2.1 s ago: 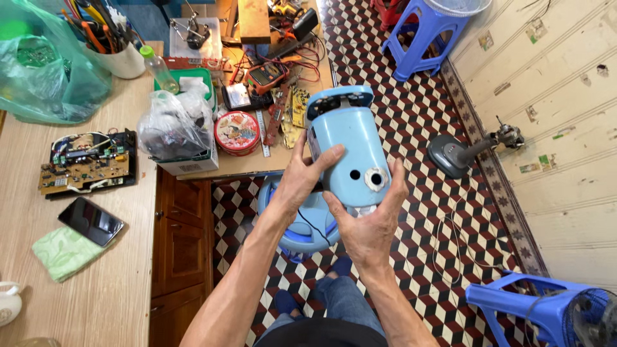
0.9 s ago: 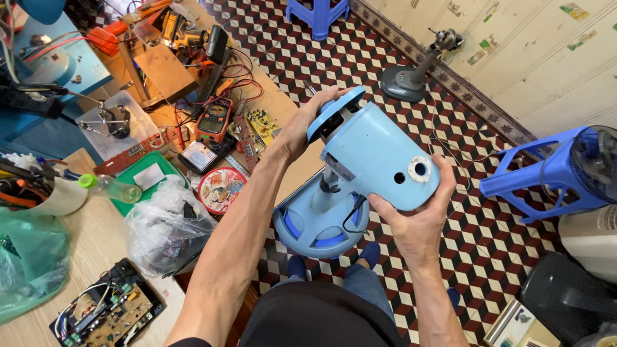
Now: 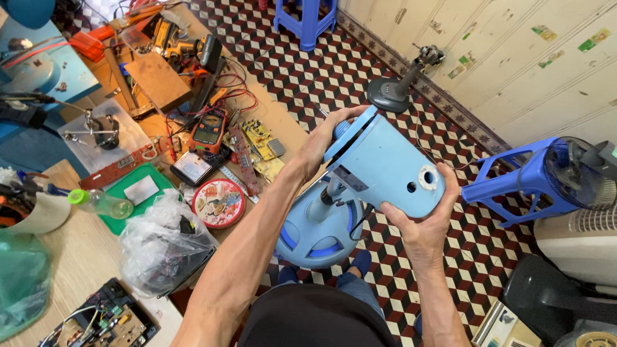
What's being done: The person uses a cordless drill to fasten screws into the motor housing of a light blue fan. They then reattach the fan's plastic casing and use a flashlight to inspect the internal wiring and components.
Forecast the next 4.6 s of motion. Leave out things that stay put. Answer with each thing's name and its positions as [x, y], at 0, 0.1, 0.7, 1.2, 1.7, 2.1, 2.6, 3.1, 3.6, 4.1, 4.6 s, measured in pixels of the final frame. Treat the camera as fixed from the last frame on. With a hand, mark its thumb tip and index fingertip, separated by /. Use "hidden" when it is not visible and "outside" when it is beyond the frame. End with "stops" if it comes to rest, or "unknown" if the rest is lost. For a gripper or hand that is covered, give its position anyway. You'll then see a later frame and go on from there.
light blue pedestal fan: [376, 169] [370, 166] [361, 172] [363, 175] [371, 165] [376, 167] [399, 159] [429, 140] [330, 132] [315, 46] outside
left hand: [342, 109]/[369, 109] [337, 110]/[363, 110] [325, 118]/[350, 118] [326, 122]/[350, 118] [332, 107]/[359, 105] [343, 109]/[367, 107] [360, 145]/[342, 113] [401, 106]/[380, 69] [283, 100]/[278, 63] outside/[232, 10] outside
right hand: [384, 208]/[437, 167] [376, 206]/[432, 165] [366, 212]/[417, 166] [370, 214]/[417, 166] [377, 204]/[431, 159] [376, 209]/[436, 169] [391, 201]/[459, 163] [483, 189]/[506, 152] [382, 49]/[349, 41] outside outside

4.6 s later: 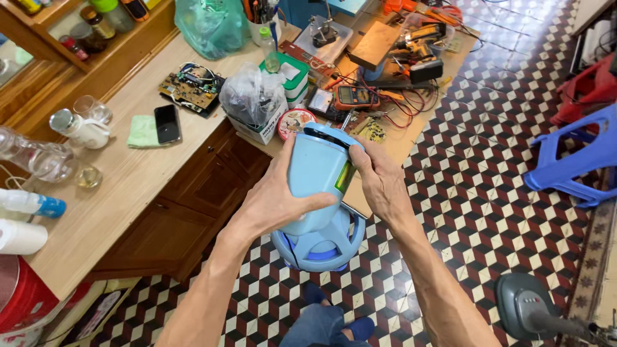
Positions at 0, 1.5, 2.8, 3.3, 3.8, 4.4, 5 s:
light blue pedestal fan: [318, 175] [319, 183] [302, 178] [296, 181] [291, 180] stops
left hand: [329, 197]/[289, 129] [339, 201]/[292, 130] [324, 191]/[274, 141] [316, 194]/[268, 145] [313, 194]/[267, 139] stops
right hand: [355, 151]/[357, 140] [349, 162]/[314, 138] [328, 161]/[303, 142] [317, 163]/[293, 141] [318, 164]/[293, 141] [334, 183]/[316, 146] [331, 188]/[319, 163]

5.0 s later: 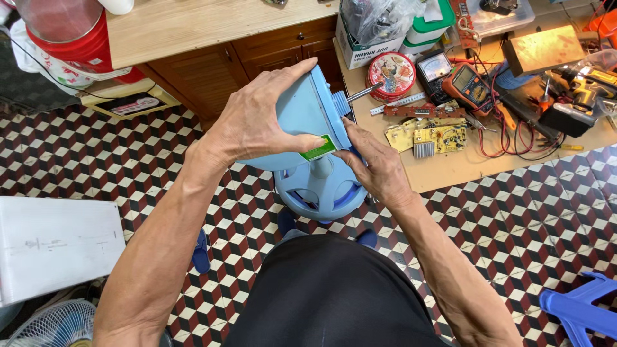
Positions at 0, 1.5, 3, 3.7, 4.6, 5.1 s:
light blue pedestal fan: [304, 120] [343, 167] [326, 180] [276, 136] [299, 163] [299, 163]
left hand: [316, 148]/[310, 61] [275, 126]/[308, 108] [274, 134]/[308, 103] [317, 154]/[283, 72] [479, 140]/[486, 126] [483, 103]/[465, 92]
right hand: [339, 158]/[344, 125] [329, 152]/[332, 154] [287, 187]/[338, 143] [376, 172]/[390, 145] [492, 144]/[481, 142] [587, 36]/[568, 46]

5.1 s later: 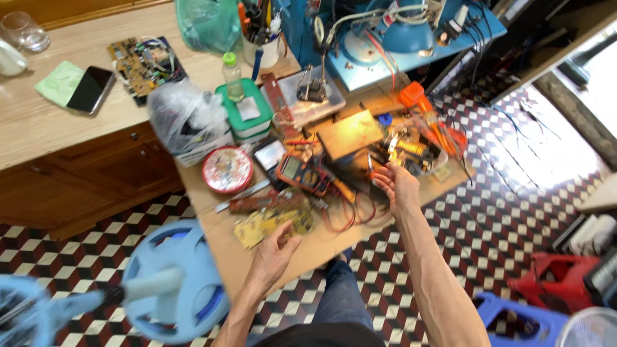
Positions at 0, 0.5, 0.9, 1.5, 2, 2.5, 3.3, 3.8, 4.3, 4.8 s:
brown rectangular board: [351, 134] [359, 142] [306, 249] [237, 289] [233, 285] stops
yellow and black cordless drill: [410, 154] [410, 154] [410, 154] [410, 154] [410, 154] [444, 137] [481, 133] [455, 132] [434, 139] [414, 141]
dark round can with scraps inside: hidden hidden [355, 150] [355, 150] [355, 150] [362, 142] [382, 130] [382, 130] [387, 118] [402, 121]
left hand: [297, 238]/[290, 220] [340, 156]/[336, 158] [293, 274]/[295, 268] [251, 301]/[271, 306] [344, 158]/[328, 155] [359, 140]/[348, 133] [414, 159]/[401, 162] [409, 168]/[397, 169] [397, 135]/[385, 129] [404, 139]/[391, 127]
right hand: [390, 163]/[384, 165] [388, 144]/[385, 145] [335, 214]/[328, 208] [343, 245]/[346, 248] [415, 172]/[419, 179] [437, 148]/[435, 150] [473, 144]/[471, 146] [454, 139]/[451, 143] [445, 147]/[447, 157] [431, 125]/[431, 125]

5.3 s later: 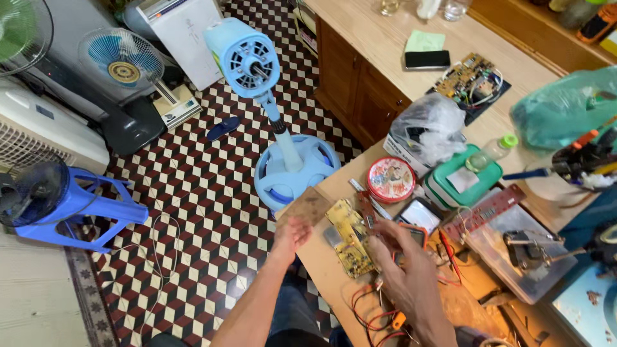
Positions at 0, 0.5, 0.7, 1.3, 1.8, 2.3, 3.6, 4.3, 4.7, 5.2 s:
light blue pedestal fan: [270, 108] [270, 108] [292, 117] [312, 159] [336, 220] [379, 232] [436, 286] [431, 281] [424, 262] [430, 269]
left hand: [294, 214]/[305, 219] [266, 138]/[288, 156] [275, 138]/[289, 141] [254, 117]/[267, 121] [329, 134]/[338, 148] [410, 202]/[408, 201] [449, 255]/[433, 257] [444, 250]/[437, 249] outside outside
right hand: [377, 245]/[383, 229] [178, 26]/[203, 5] [187, 63]/[214, 16] [258, 136]/[290, 59] outside/[467, 342] outside outside outside outside outside

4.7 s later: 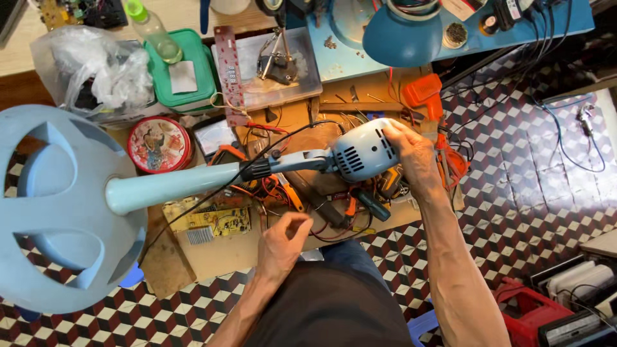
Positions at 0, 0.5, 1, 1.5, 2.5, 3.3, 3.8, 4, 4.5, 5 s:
light blue pedestal fan: [236, 173] [243, 174] [250, 169] [264, 157] [265, 162] [272, 148] [243, 182] stops
black flashlight with white label: [501, 15] [501, 15] [501, 15] [501, 15] [508, 10] [471, 110] [353, 154] [313, 160] [285, 184] [386, 160]
left hand: [307, 217]/[302, 211] [368, 183]/[348, 125] [366, 177]/[345, 114] [341, 116]/[337, 110] [352, 153]/[334, 136] [387, 127]/[360, 116] [235, 222]/[240, 214] [204, 216]/[197, 209] [208, 181]/[189, 165] [201, 181]/[192, 166]
right hand: [390, 125]/[383, 117] [400, 141]/[395, 130] [470, 142]/[471, 132] [496, 85]/[492, 75] outside [488, 85]/[514, 63] [332, 155]/[346, 113] [270, 166]/[281, 117] [221, 183]/[222, 138] [319, 148]/[347, 115]

